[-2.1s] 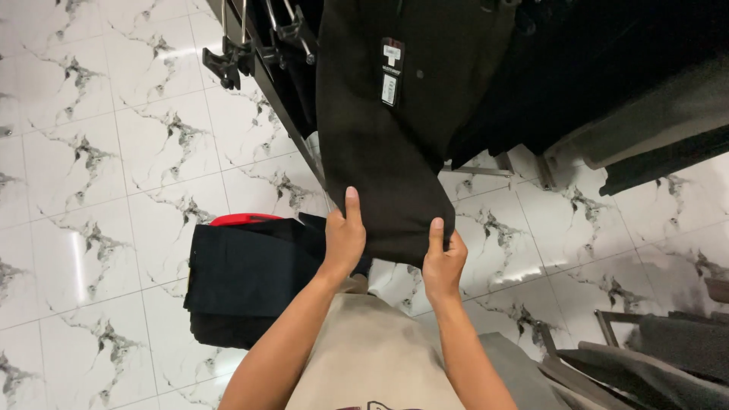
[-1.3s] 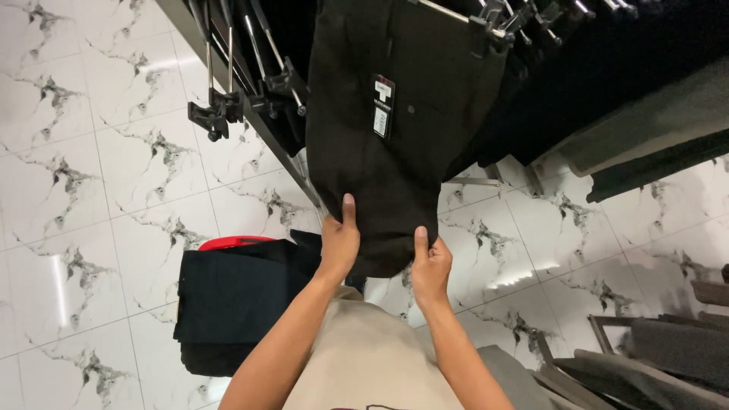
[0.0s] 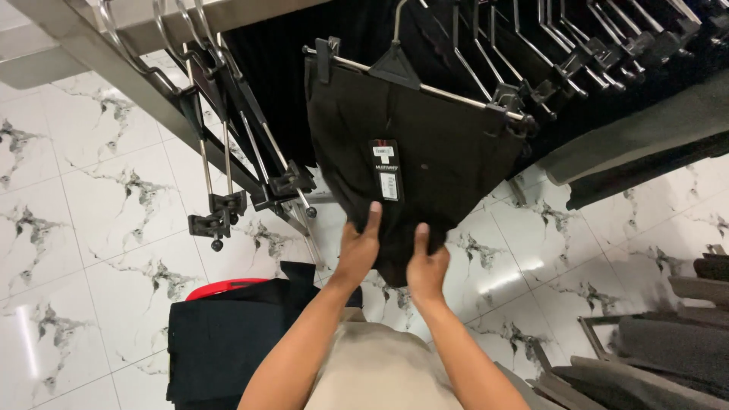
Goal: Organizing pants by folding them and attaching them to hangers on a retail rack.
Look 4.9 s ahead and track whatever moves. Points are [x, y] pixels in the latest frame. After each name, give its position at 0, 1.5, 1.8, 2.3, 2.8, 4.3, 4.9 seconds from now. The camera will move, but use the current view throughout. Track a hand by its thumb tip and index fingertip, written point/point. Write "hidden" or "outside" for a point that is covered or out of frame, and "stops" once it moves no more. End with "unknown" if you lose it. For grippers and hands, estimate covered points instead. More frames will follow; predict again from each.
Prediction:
dark olive pants on a clip hanger: [404, 165] [334, 137] [357, 167] [348, 194] [370, 174] [420, 219] [461, 222]
left hand: [376, 190]/[380, 201] [361, 200]/[363, 200] [340, 228]/[360, 229] [378, 236]/[368, 246] [365, 258]/[364, 246] [466, 306]/[473, 294] [538, 289]/[512, 273]
right hand: [425, 223]/[414, 230] [477, 247]/[469, 252] [435, 231]/[422, 230] [383, 185]/[379, 177] [420, 203]/[405, 204] [488, 202]/[503, 219] [538, 231]/[537, 244]

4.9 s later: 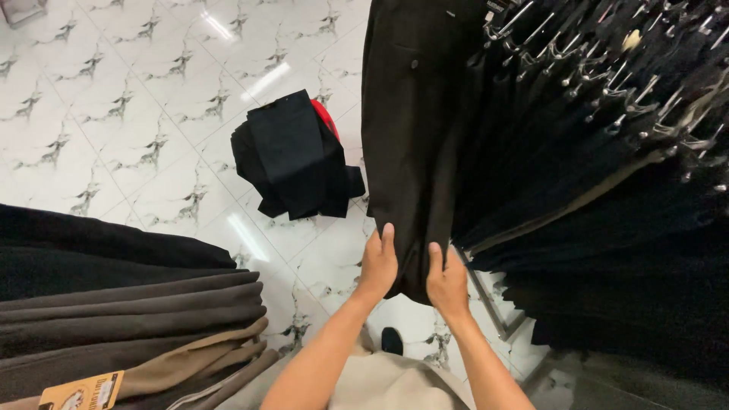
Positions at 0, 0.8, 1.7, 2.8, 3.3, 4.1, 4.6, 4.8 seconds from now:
dark olive pants on a clip hanger: [412, 137] [407, 166] [412, 212] [435, 259] [456, 301] [487, 381] stops
left hand: [382, 219]/[393, 219] [372, 269]/[375, 291] [398, 321]/[406, 334] [428, 369]/[442, 398] [461, 409]/outside outside outside outside
right hand: [443, 239]/[434, 255] [450, 281]/[441, 296] [442, 325]/[438, 334] [476, 371]/[463, 391] [505, 387]/[500, 408] outside outside outside

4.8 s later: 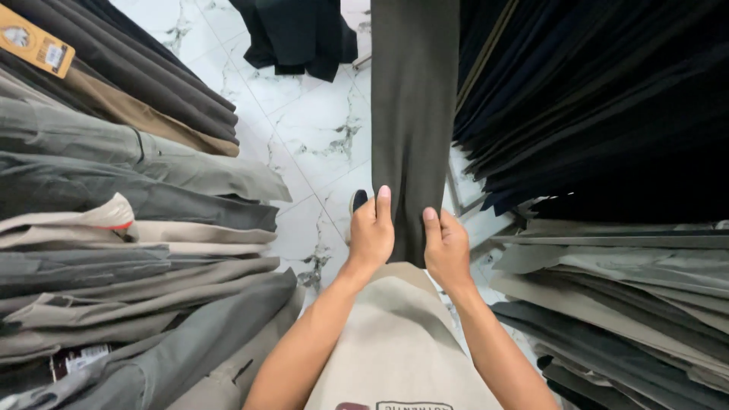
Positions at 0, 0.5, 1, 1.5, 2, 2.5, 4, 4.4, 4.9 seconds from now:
dark olive pants on a clip hanger: [413, 108] [418, 97] [418, 80] [413, 70] [419, 57] [413, 33] outside outside outside
left hand: [374, 190]/[383, 217] [369, 174]/[370, 166] [394, 152]/[399, 157] [384, 156]/[390, 159] [398, 138]/[400, 150] [378, 150]/[386, 141] [336, 28]/[348, 47] outside/[368, 9] outside/[357, 5]
right hand: [441, 209]/[437, 233] [453, 206]/[457, 217] [454, 176]/[441, 180] [452, 181]/[443, 177] [454, 159]/[442, 179] [445, 166]/[441, 161] [415, 67]/[408, 74] [407, 40]/[398, 58] [396, 37]/[395, 39]

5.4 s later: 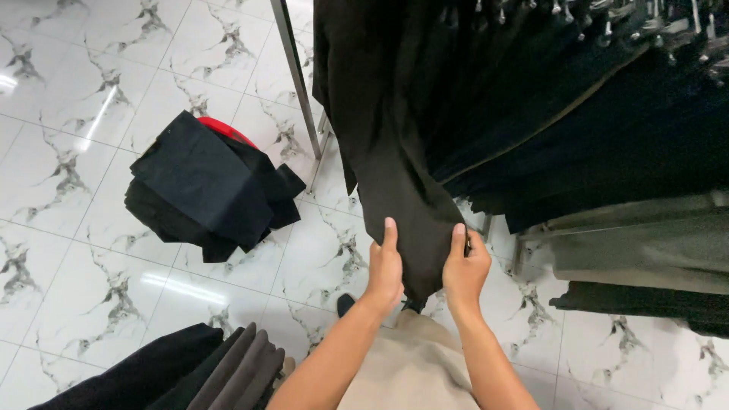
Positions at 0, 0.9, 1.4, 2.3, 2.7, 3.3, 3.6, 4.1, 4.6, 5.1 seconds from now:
dark olive pants on a clip hanger: [382, 131] [374, 102] [372, 96] [364, 80] [376, 70] [373, 79] [361, 76] [373, 2] outside outside
left hand: [391, 221]/[395, 229] [396, 177]/[394, 193] [395, 192]/[385, 189] [381, 180]/[362, 168] [377, 123]/[380, 140] [321, 127]/[334, 164] [320, 133]/[328, 154] [338, 98]/[332, 88] outside outside
right hand: [456, 230]/[446, 238] [438, 191]/[444, 193] [468, 187]/[460, 183] [450, 160]/[446, 150] [433, 129]/[433, 144] [419, 142]/[410, 162] [376, 148]/[389, 142] [402, 103]/[401, 94] [522, 56]/[526, 42] [599, 18]/[607, 5]

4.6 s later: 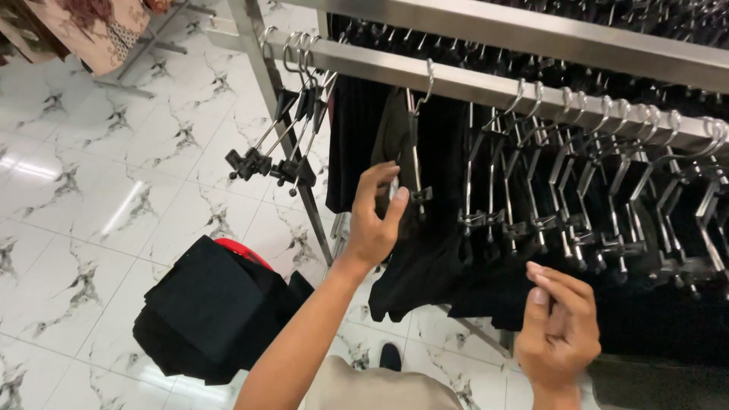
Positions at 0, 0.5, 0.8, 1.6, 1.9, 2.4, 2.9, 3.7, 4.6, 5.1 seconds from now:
dark olive pants on a clip hanger: [399, 154] [398, 193] [429, 215] [436, 213] [432, 232] stops
empty black and metal clip hanger: [316, 125] [316, 125] [316, 125] [316, 125] [316, 125] [319, 123] [359, 133] [439, 152] hidden hidden
left hand: [403, 193]/[399, 170] [422, 151]/[426, 118] [461, 169]/[466, 134] [458, 169]/[457, 143] [323, 209]/[321, 200] [310, 184]/[306, 172] [303, 185]/[300, 168] [347, 302]/[350, 301] outside outside
right hand: [538, 290]/[541, 278] [608, 247]/[615, 235] [603, 244]/[592, 239] [603, 240]/[602, 233] [494, 320]/[490, 300] [289, 198]/[316, 154] [344, 170]/[370, 163] [407, 214]/[438, 198] [395, 350]/[401, 353] [259, 322]/[269, 322]

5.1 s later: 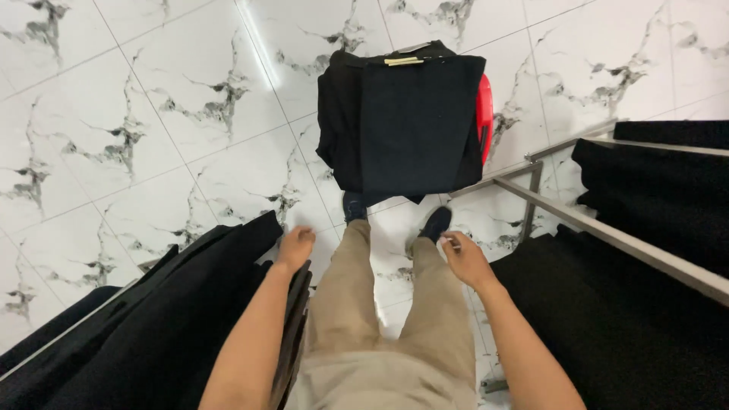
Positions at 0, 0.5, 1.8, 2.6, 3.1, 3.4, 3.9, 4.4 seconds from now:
dark navy pants: [419, 125] [417, 115] [453, 158] [539, 389] outside outside outside outside
left hand: [314, 230]/[314, 230] [379, 83]/[362, 62] [427, 148]/[432, 137] [471, 376]/[488, 318] outside outside outside outside
right hand: [445, 240]/[444, 235] [464, 89]/[475, 60] [498, 191]/[493, 184] outside outside outside outside outside

